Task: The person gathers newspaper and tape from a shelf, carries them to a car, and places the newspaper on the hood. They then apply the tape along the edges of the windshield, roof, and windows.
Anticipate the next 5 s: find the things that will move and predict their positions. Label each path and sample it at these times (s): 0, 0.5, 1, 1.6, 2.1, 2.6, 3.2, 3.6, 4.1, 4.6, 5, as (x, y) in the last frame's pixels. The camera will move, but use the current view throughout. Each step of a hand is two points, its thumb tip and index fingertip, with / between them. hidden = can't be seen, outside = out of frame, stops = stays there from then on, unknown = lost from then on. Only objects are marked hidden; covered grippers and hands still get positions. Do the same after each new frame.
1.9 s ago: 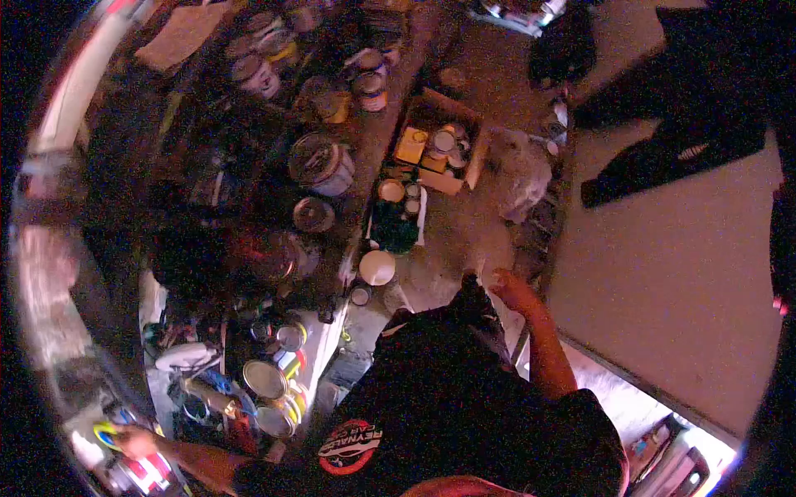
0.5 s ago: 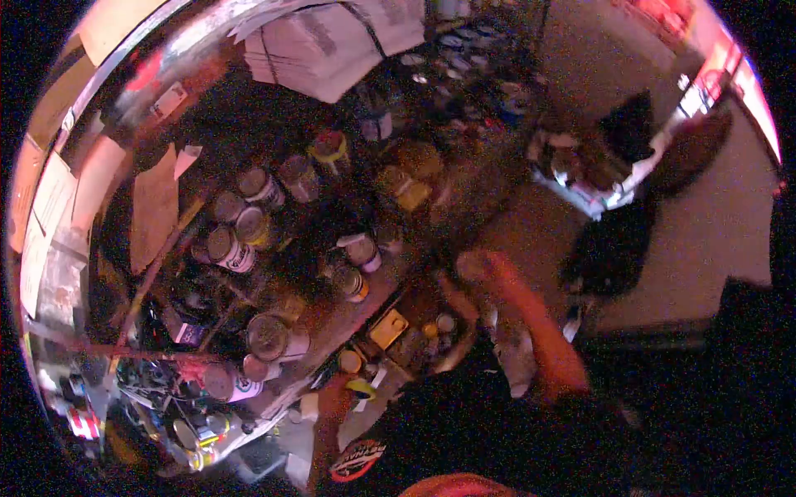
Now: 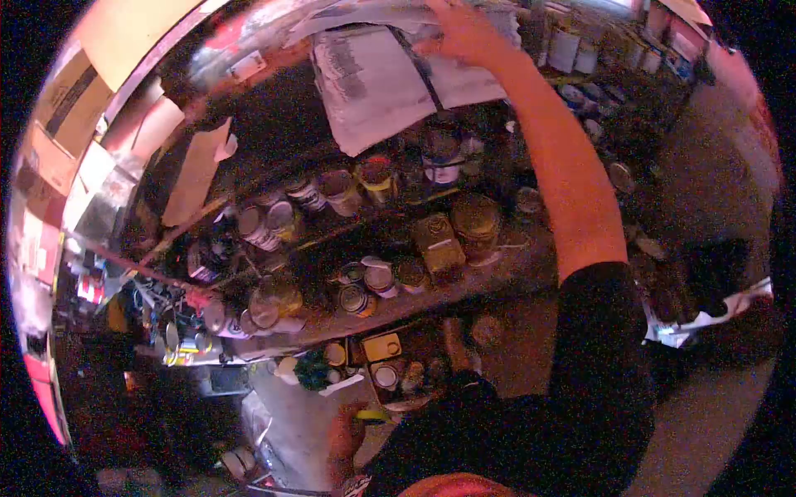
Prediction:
yellow-green masking tape roll: (372, 416) (375, 424) hidden hidden hidden hidden hidden hidden hidden (250, 389) (193, 176)
folded newspaper sheets with a blue photo and orange band: hidden outside (298, 278) (322, 377) (314, 379) (322, 400) (336, 425) (326, 414) (310, 398) (301, 371) (248, 279)
left hand: (355, 423)/(361, 407) (381, 424)/(370, 408) (277, 335)/(293, 321) (307, 413)/(303, 406) (305, 416)/(300, 408) (317, 432)/(309, 427) (337, 460)/(335, 457) (324, 450)/(318, 449) (307, 428)/(295, 425) (288, 407)/(281, 393) (232, 210)/(248, 160)
right hand: (416, 46)/outside outside (369, 362)/(333, 355) (354, 28)/(341, 10) (351, 21)/(335, 7) (261, 68)/(253, 50) (289, 28)/(297, 21) (307, 37)/(299, 25) (373, 1)/outside (317, 22)/(301, 18) (315, 21)/(312, 20)

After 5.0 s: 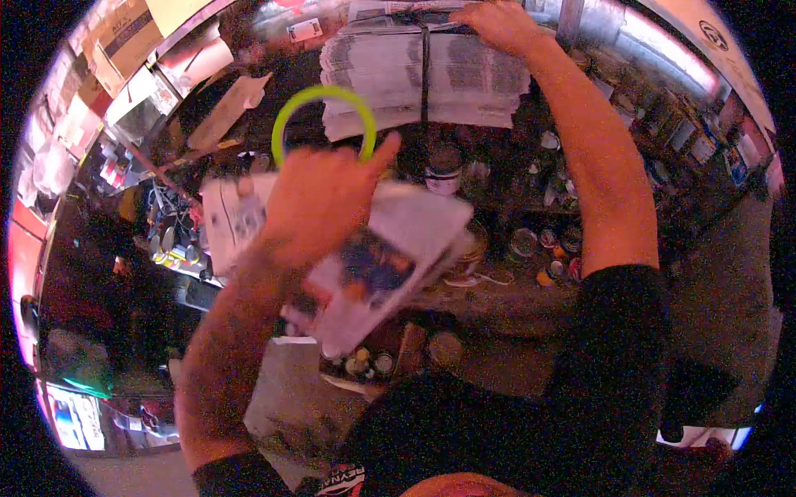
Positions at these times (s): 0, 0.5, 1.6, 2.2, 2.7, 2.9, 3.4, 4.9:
yellow-green masking tape roll: (325, 134) (364, 29) (341, 37) (353, 49) (351, 57) (347, 58) (335, 63) hidden
folded newspaper sheets with a blue photo and orange band: (354, 255) (346, 145) (358, 156) (383, 156) (386, 160) (374, 164) (367, 163) hidden
folded newspapers with a group photo and red stripe: hidden (461, 23) (461, 28) (444, 15) (480, 48) (495, 9) (469, 61) (395, 280)
left hand: (358, 186)/(389, 145) (381, 73)/(396, 63) (365, 82)/(388, 62) (379, 84)/(398, 64) (382, 93)/(390, 83) (379, 91)/(395, 77) (364, 103)/(379, 80) (330, 288)/(336, 277)
right hand: (470, 29)/(464, 24) (463, 35)/(450, 32) (451, 39)/(433, 29) outside (507, 34)/(507, 25) (528, 15)/outside (546, 59)/(550, 44) (467, 273)/(467, 262)

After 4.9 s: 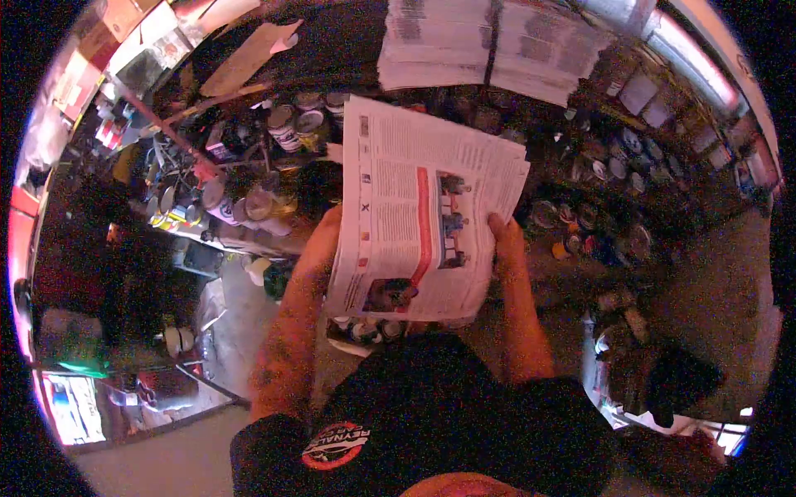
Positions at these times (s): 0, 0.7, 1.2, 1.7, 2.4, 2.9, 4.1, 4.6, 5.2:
yellow-green masking tape roll: hidden hidden hidden hidden (283, 302) hidden (183, 409) (128, 354) (145, 403)
folded newspapers with a group photo and red stripe: (423, 214) (393, 268) (366, 240) (375, 263) (376, 267) (335, 310) (197, 400) (136, 382) (156, 413)
left hand: (360, 218)/(363, 210) (334, 267)/(344, 262) (305, 301)/(299, 278) (333, 321)/(326, 303) (334, 328)/(326, 314) (291, 403)/(282, 375) (199, 425)/(194, 408) (133, 360)/(134, 361) (143, 393)/(144, 395)
right hand: (491, 212)/(489, 204) (463, 251)/(464, 246) (476, 242)/(474, 211) (450, 268)/(447, 261) (430, 264)/(433, 245) (448, 302)/(445, 276) (241, 308)/(237, 297) (107, 340)/(113, 343) (133, 397)/(143, 399)

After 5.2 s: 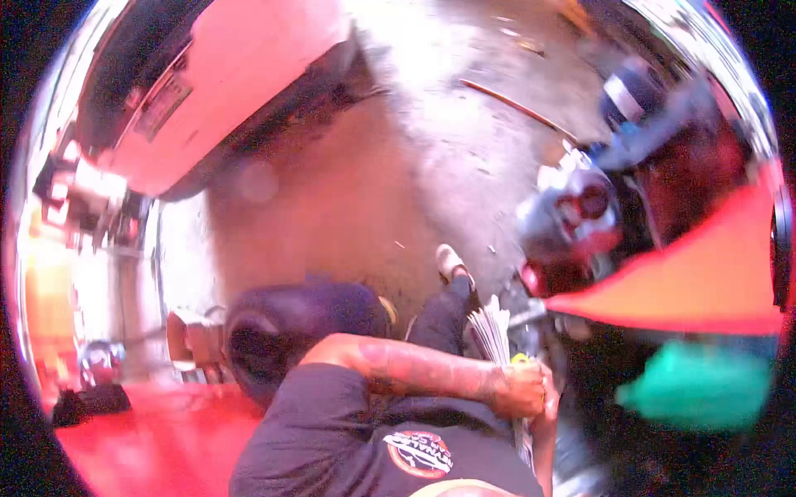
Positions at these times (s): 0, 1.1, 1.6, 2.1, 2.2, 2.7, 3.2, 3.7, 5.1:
yellow-green masking tape roll: (522, 364) (173, 140) (141, 194) (129, 222) (127, 226) (151, 233) (135, 264) (103, 280) hidden
folded newspapers with a group photo and red stripe: (498, 348) (199, 210) (184, 262) (174, 291) (159, 292) (150, 310) (132, 318) (128, 326) (104, 304)
left hand: (516, 412)/(515, 406) (202, 221)/(200, 221) (182, 274)/(186, 280) (174, 293)/(177, 300) (159, 289)/(163, 295) (149, 313)/(152, 318) (130, 322)/(132, 327) (127, 327)/(129, 330) (103, 307)/(105, 309)
right hand: (542, 387)/(523, 383) (171, 136)/(175, 137) (237, 166)/(243, 164) (158, 214)/(162, 212) (128, 225)/(130, 224) (149, 235)/(151, 233) (134, 265)/(136, 262) (102, 280)/(102, 278) (111, 275)/(112, 274)

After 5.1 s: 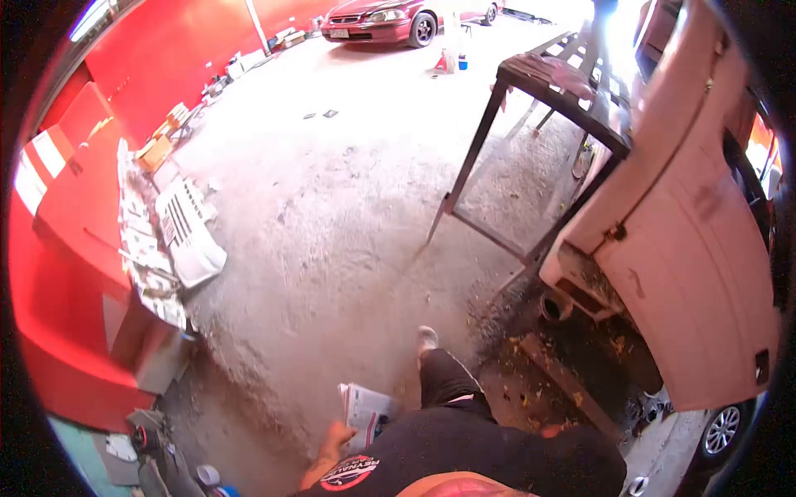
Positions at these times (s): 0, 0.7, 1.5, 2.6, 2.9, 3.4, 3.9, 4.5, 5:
yellow-green masking tape roll: hidden hidden hidden hidden (421, 18) hidden hidden hidden (456, 18)
folded newspapers with a group photo and red stripe: (367, 414) (325, 224) (325, 115) (362, 52) (382, 26) (401, 14) (421, 3) outside outside
left hand: (358, 428)/(349, 429) (318, 243)/(311, 249) (315, 118)/(308, 122) (355, 51)/(353, 53) (377, 26)/(375, 29) (396, 14)/(395, 16) (417, 2)/(417, 3) outside outside
right hand: (530, 421)/(534, 420) (379, 124)/(382, 131) (425, 128)/(428, 131) (431, 89)/(432, 91) (419, 18)/(420, 20) (425, 61)/(427, 63) (442, 34)/(442, 36) (452, 31)/(451, 32) (458, 18)/(458, 19)

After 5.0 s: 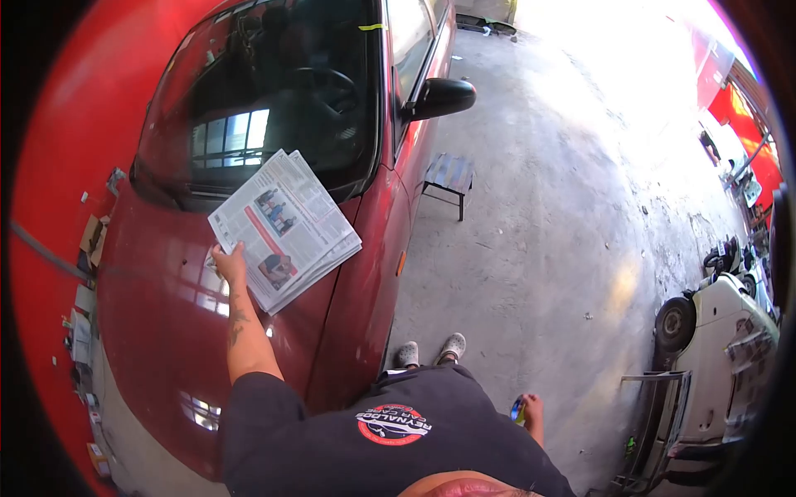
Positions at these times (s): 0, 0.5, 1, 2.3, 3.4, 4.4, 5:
yellow-green masking tape roll: (519, 411) (504, 389) (502, 396) (490, 377) (457, 330) (490, 240) (488, 194)
folded newspapers with a group photo and red stripe: (286, 230) (281, 233) (277, 235) (298, 231) (270, 222) (272, 216) (272, 216)
left hand: (238, 243)/(223, 245) (224, 246)/(221, 249) (225, 241)/(221, 242) (242, 235)/(248, 232) (224, 240)/(221, 242) (478, 231)/(481, 227) (481, 192)/(476, 182)
right hand: (522, 396)/(521, 396) (502, 372)/(501, 374) (499, 378)/(498, 380) (491, 360)/(491, 361) (450, 332)/(457, 319) (508, 244)/(497, 244) (494, 199)/(492, 198)

